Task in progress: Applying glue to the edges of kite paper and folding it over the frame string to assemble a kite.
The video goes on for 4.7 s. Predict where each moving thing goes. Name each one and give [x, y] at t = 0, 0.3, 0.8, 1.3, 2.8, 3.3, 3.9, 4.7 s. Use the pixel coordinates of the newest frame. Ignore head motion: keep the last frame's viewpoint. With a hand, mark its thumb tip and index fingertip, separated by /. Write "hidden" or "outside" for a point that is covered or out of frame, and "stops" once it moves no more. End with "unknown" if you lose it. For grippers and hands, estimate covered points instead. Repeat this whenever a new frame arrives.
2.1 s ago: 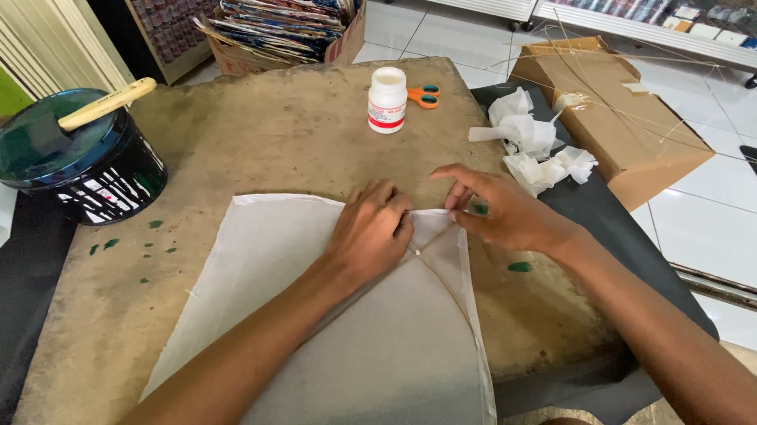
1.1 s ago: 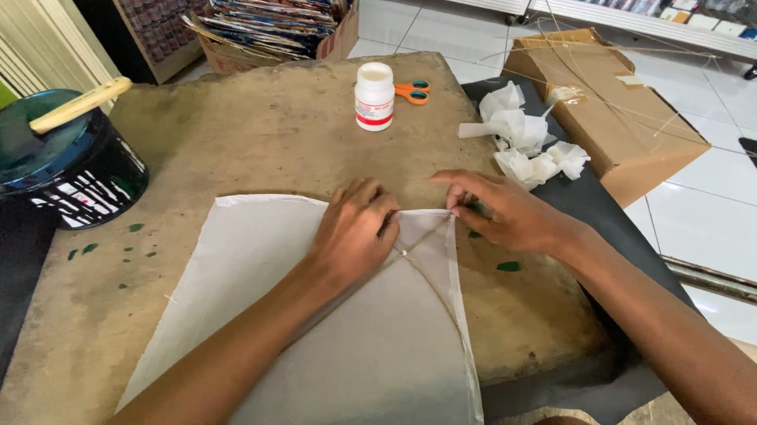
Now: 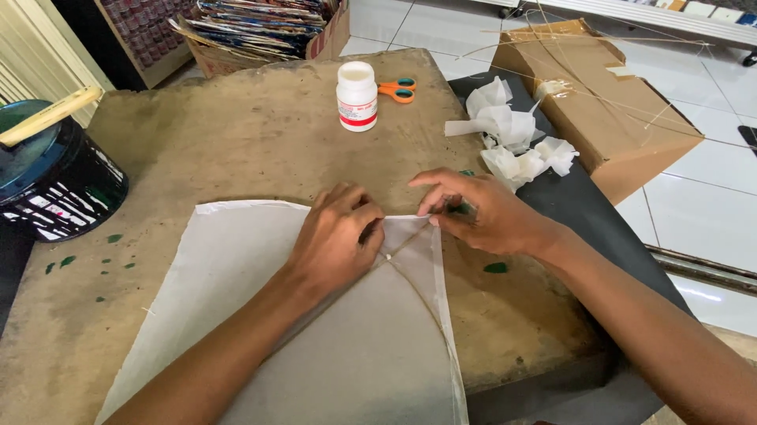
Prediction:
white paper kite with bamboo frame: [302, 325] [302, 325] [300, 326] [304, 324] [300, 334] [272, 352] [279, 343] [285, 332]
left hand: [379, 222]/[377, 227] [377, 222]/[374, 230] [375, 232]/[373, 241] [375, 237]/[368, 247] [280, 179]/[292, 153] [236, 153]/[248, 132] [229, 235]/[253, 215] [223, 227]/[251, 221]
right hand: [436, 220]/[406, 181] [438, 222]/[407, 181] [446, 234]/[402, 195] [429, 248]/[385, 192] [368, 249]/[351, 180] [296, 257]/[272, 200] [301, 263]/[277, 216] [287, 251]/[254, 188]

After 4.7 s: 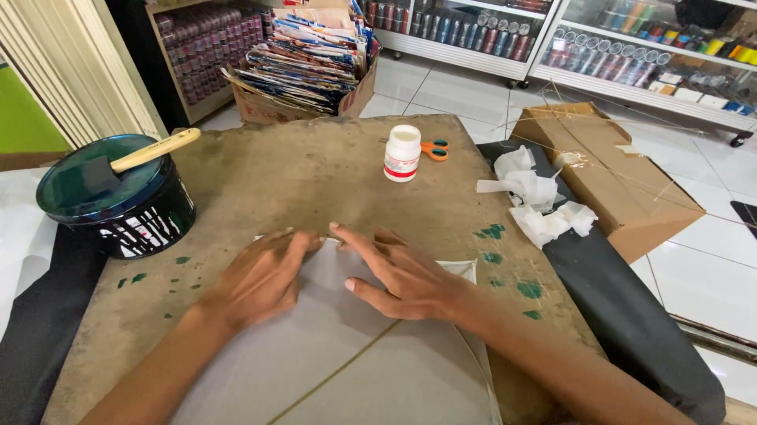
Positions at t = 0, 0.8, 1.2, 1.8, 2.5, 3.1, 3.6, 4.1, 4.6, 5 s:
left hand: [288, 256]/[312, 253] [287, 255]/[313, 254] [296, 259]/[315, 257] [294, 266]/[315, 262] [297, 263]/[312, 265] [278, 254]/[303, 254] [273, 264]/[300, 245] [274, 263]/[299, 250] [287, 262]/[310, 254] [280, 267]/[311, 250]

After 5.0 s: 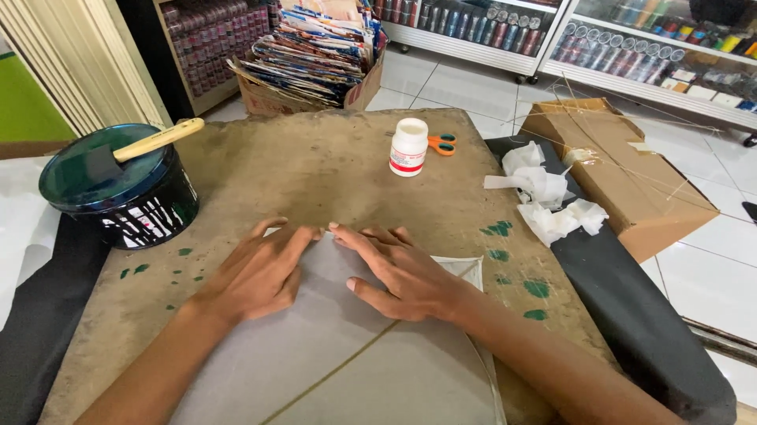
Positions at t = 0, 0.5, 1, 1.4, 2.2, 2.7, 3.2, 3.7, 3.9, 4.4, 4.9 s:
left hand: [283, 262]/[314, 245] [287, 266]/[316, 248] [291, 266]/[319, 249] [295, 266]/[317, 255] [297, 265]/[316, 254] stops

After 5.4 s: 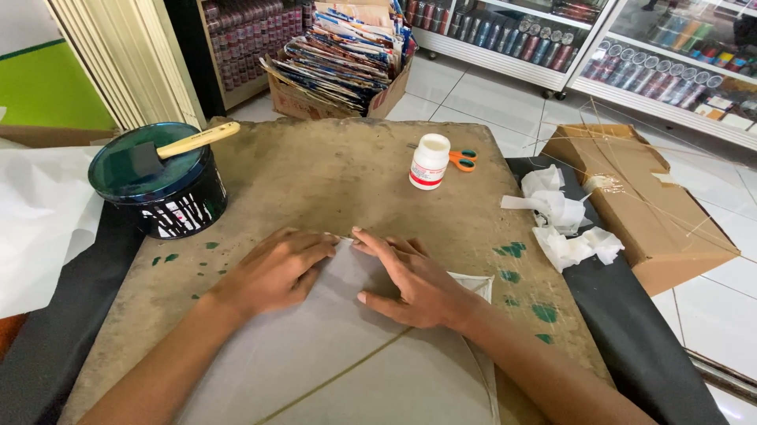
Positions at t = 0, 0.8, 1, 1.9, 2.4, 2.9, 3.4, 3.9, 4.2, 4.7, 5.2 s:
left hand: [316, 260]/[336, 259] [315, 256]/[337, 256] [316, 257]/[336, 258] [300, 251]/[330, 243] [302, 253]/[335, 244] [294, 250]/[324, 236] [289, 259]/[317, 236] [285, 249]/[297, 221] [284, 250]/[296, 225] [278, 251]/[294, 233] [282, 252]/[303, 231]

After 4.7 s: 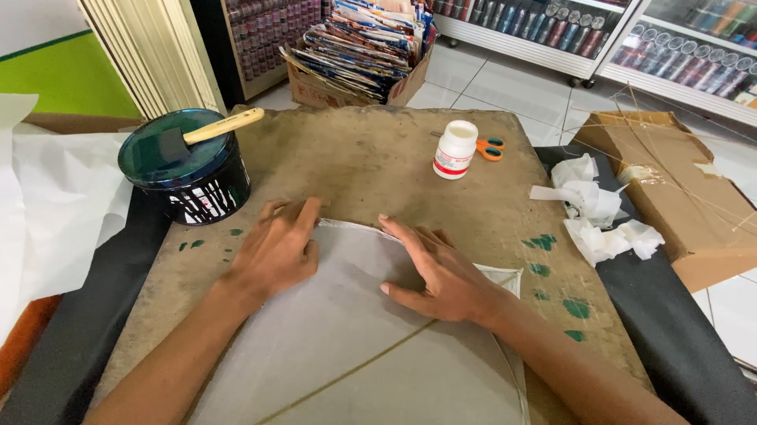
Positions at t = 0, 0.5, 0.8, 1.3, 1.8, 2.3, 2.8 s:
white paper kite with bamboo frame: [371, 355] [372, 353] [370, 352] [373, 351] [379, 349] [381, 341] [380, 341]
left hand: [301, 240]/[316, 222] [304, 241]/[325, 220] [307, 243]/[330, 217] [308, 243]/[330, 222] [429, 313]/[432, 261] [476, 325]/[474, 273] [477, 322]/[473, 272]
right hand: [387, 288]/[380, 222] [384, 289]/[377, 217] [387, 285]/[376, 218] [467, 242]/[455, 191] [451, 187]/[467, 157] [433, 162]/[450, 138] [443, 161]/[461, 126]

